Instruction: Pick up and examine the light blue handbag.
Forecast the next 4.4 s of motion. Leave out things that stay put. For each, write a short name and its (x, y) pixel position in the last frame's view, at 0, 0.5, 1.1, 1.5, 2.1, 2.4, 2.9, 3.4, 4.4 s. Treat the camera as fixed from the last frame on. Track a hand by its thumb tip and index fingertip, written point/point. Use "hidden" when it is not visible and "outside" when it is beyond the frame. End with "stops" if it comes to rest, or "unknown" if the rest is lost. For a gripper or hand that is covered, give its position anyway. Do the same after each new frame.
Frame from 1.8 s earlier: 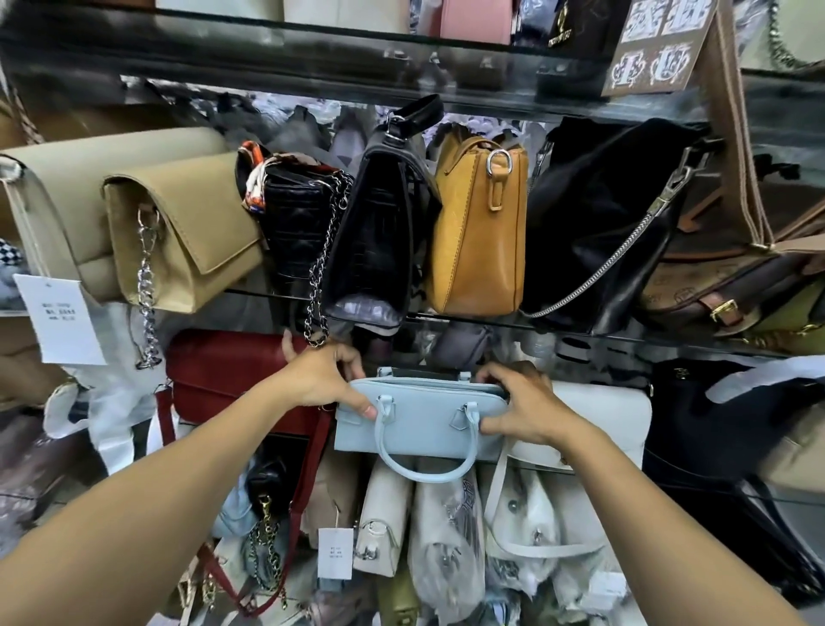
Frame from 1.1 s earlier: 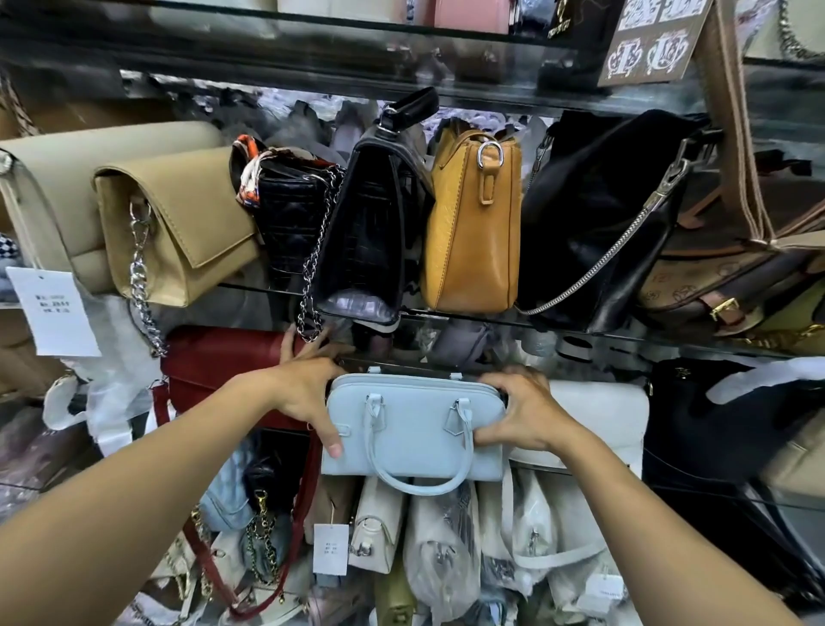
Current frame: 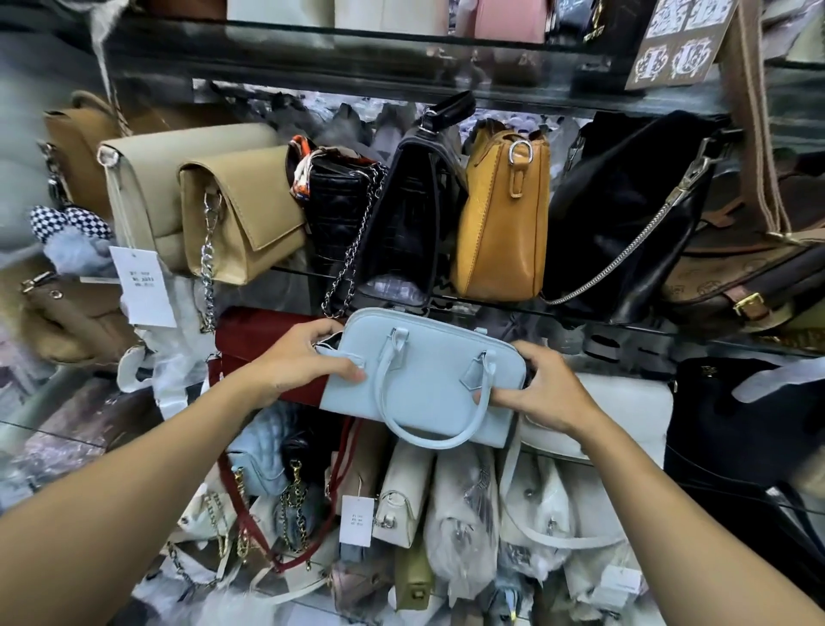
light blue handbag: (424, 378) (386, 396) (257, 409) (216, 391) (220, 384) (206, 284) (219, 303) (237, 346) (235, 363)
left hand: (364, 376)/(360, 345) (304, 398)/(325, 361) (107, 438)/(166, 353) outside/(127, 332) (29, 293)/(177, 307) outside/(114, 258) (55, 244)/(88, 267) (99, 283)/(137, 301) (159, 348)/(108, 380)
right hand: (477, 395)/(484, 362) (460, 411)/(485, 352) (390, 425)/(385, 403) (379, 361)/(416, 326) (321, 387)/(423, 255) (363, 245)/(407, 229) (476, 209)/(407, 209) (463, 231)/(383, 233) (415, 281)/(371, 279)

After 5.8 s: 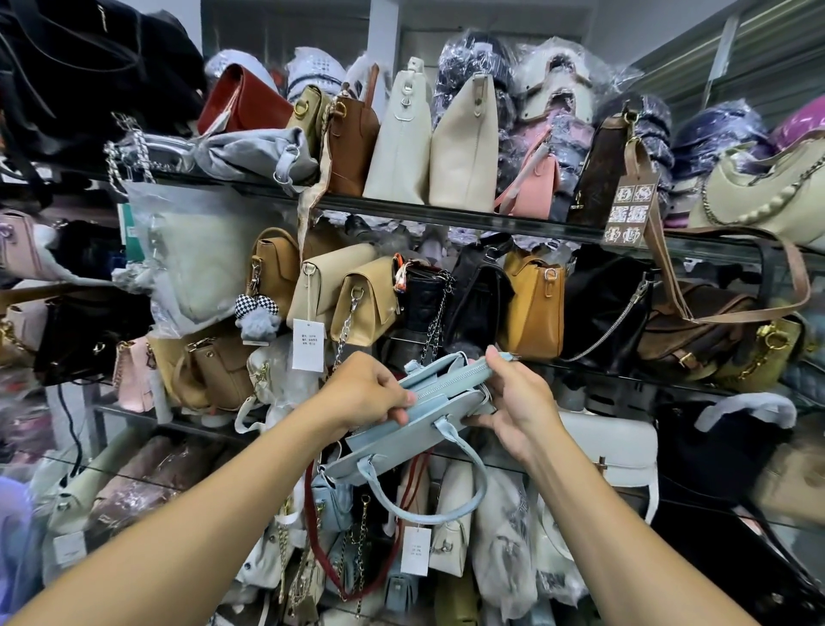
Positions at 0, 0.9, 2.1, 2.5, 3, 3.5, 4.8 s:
light blue handbag: (412, 419) (390, 471) (438, 453) (441, 439) (447, 429) (449, 418) (409, 410)
left hand: (414, 399)/(401, 417) (455, 351)/(454, 360) (452, 352)/(450, 354) (459, 363)/(457, 367) (455, 372)/(455, 380) (456, 385)/(458, 392) (417, 353)/(426, 368)
right hand: (481, 349)/(476, 361) (456, 344)/(437, 359) (466, 312)/(447, 329) (482, 299)/(463, 313) (493, 289)/(474, 304) (516, 296)/(494, 309) (479, 312)/(469, 349)

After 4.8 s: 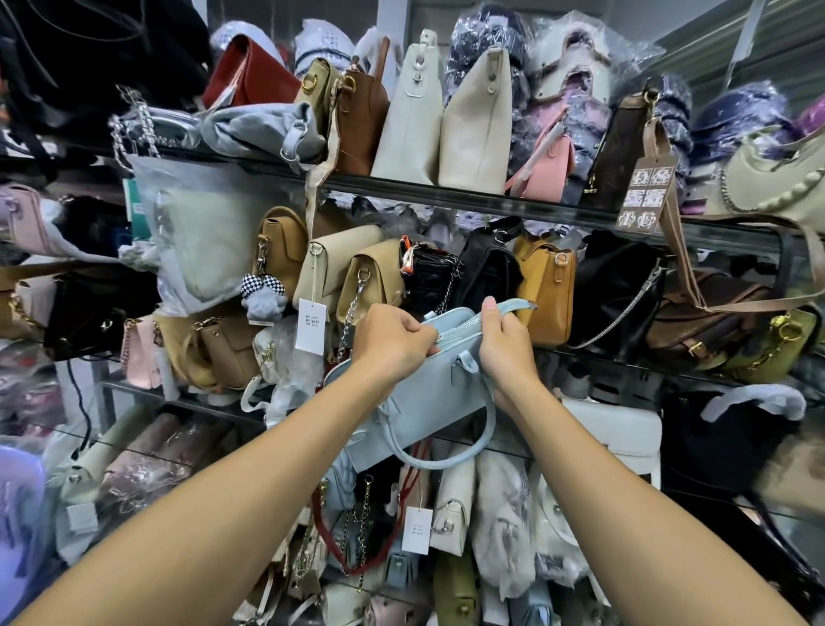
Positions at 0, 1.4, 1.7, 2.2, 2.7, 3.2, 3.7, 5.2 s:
light blue handbag: (415, 391) (451, 347) (450, 337) (456, 328) (448, 323) (433, 325) (433, 328) (433, 334)
left hand: (424, 334)/(433, 350) (416, 319)/(386, 312) (416, 381)/(388, 309) (412, 378)/(401, 293) (386, 365)/(379, 291) (371, 344)/(367, 304) (386, 313)/(370, 299) (303, 234)/(384, 286)
right hand: (488, 295)/(476, 332) (556, 293)/(535, 322) (555, 290)/(532, 311) (560, 309)/(531, 291) (555, 307)/(528, 285) (537, 284)/(528, 293) (497, 318)/(496, 306) (537, 312)/(508, 314)

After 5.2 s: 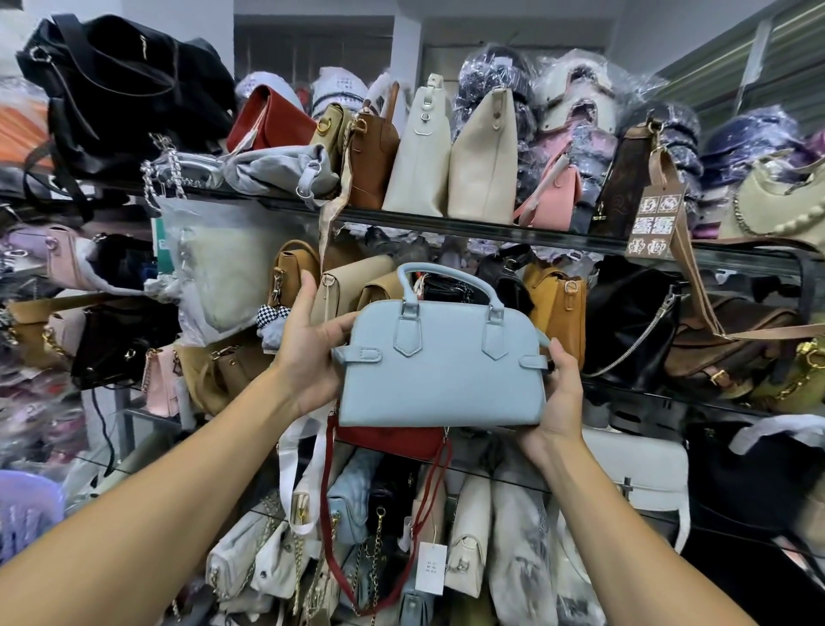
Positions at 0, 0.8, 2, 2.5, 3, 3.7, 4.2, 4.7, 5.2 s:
light blue handbag: (441, 365) (406, 352) (429, 358) (440, 331) (424, 323) (421, 330) (400, 336) (392, 332) (395, 352)
left hand: (313, 269)/(392, 317) (292, 271)/(356, 310) (306, 261)/(369, 304) (400, 269)/(386, 273) (412, 242)/(466, 277) (334, 227)/(411, 273) (325, 239)/(395, 280) (318, 241)/(400, 292) (333, 253)/(415, 318)
right hand: (546, 342)/(517, 344) (486, 322)/(495, 329) (505, 327)/(489, 351) (492, 313)/(509, 319) (438, 330)/(466, 308) (510, 296)/(444, 308) (483, 293)/(416, 314) (474, 281)/(403, 305) (464, 275)/(398, 302)

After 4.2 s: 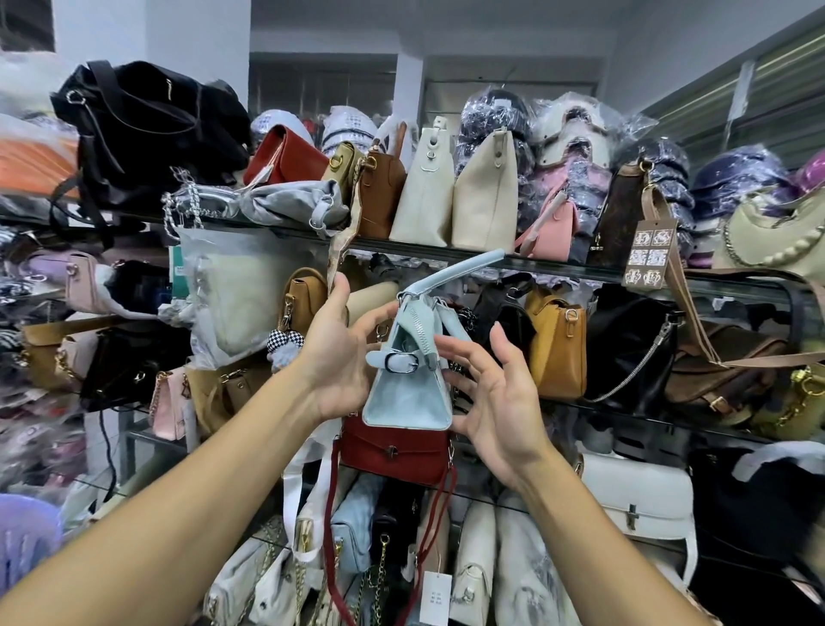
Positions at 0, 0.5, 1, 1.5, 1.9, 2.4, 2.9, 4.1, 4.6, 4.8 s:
light blue handbag: (411, 363) (404, 360) (406, 378) (425, 387) (418, 383) (417, 350) (436, 425) (432, 368) stops
left hand: (342, 271)/(405, 309) (335, 273)/(410, 320) (349, 284)/(424, 345) (365, 281)/(437, 343) (449, 309)/(451, 357) (413, 344)/(405, 335) (387, 392)/(410, 383) (340, 304)/(378, 329) (332, 301)/(376, 316) (350, 312)/(378, 319)
right hand: (491, 324)/(426, 342) (482, 313)/(415, 334) (473, 308)/(409, 331) (516, 310)/(436, 340) (506, 315)/(428, 338) (474, 299)/(416, 322) (499, 305)/(446, 344) (530, 339)/(490, 344) (526, 347)/(494, 348) (526, 352)/(496, 354)

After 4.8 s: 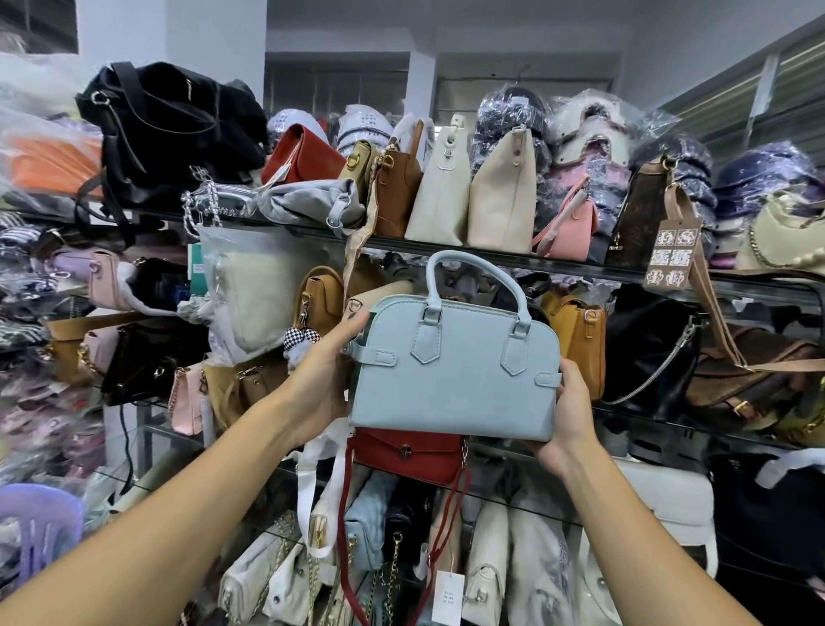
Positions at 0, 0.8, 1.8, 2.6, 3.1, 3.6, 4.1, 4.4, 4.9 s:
light blue handbag: (455, 368) (409, 369) (402, 355) (442, 359) (458, 365) (456, 361) (436, 384) (426, 387) (403, 392)
left hand: (370, 311)/(398, 318) (323, 310)/(358, 327) (312, 330)/(346, 362) (349, 329)/(360, 358) (374, 317)/(367, 356) (375, 354)/(379, 349) (355, 400)/(369, 346) (346, 405)/(352, 343) (330, 379)/(327, 338)
right hand: (546, 352)/(515, 354) (506, 338)/(484, 354) (486, 306)/(473, 343) (530, 331)/(510, 347) (534, 365)/(515, 367) (529, 375)/(521, 374) (532, 350)/(492, 375) (500, 379)/(488, 380) (475, 414)/(479, 398)

